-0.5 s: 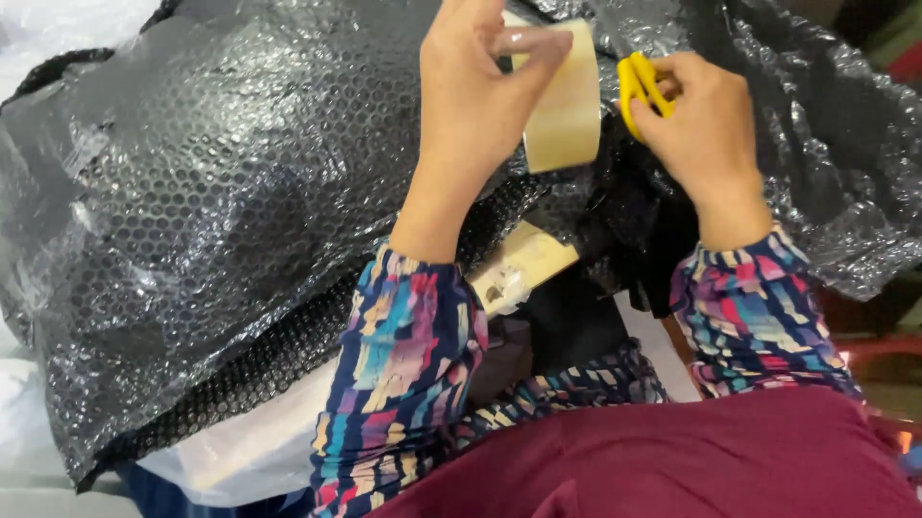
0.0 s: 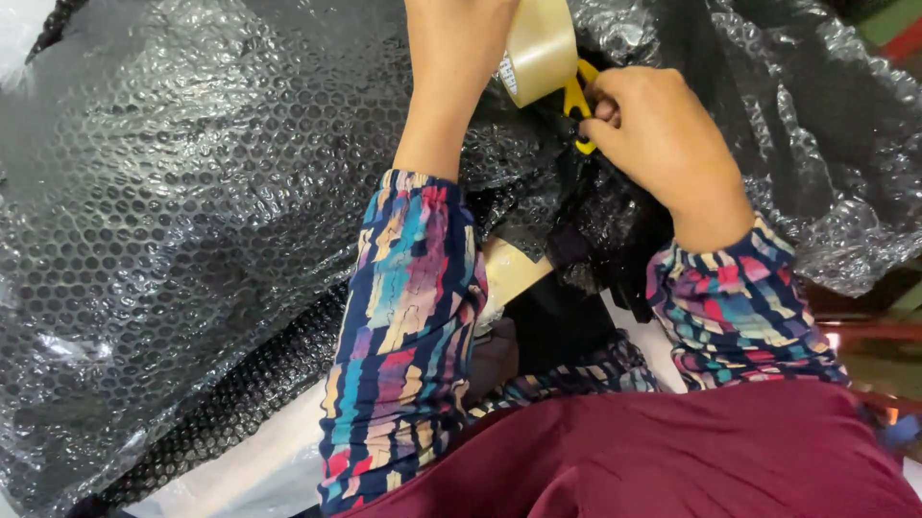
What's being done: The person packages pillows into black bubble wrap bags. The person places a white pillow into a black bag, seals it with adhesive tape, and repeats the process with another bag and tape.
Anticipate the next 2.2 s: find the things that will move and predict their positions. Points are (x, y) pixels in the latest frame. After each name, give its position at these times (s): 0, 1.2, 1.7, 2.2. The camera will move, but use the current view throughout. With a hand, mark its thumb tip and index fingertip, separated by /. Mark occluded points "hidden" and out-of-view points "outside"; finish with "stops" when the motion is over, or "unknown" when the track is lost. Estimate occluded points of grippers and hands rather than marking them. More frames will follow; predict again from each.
left hand: outside outside outside (464, 144)/(435, 52)

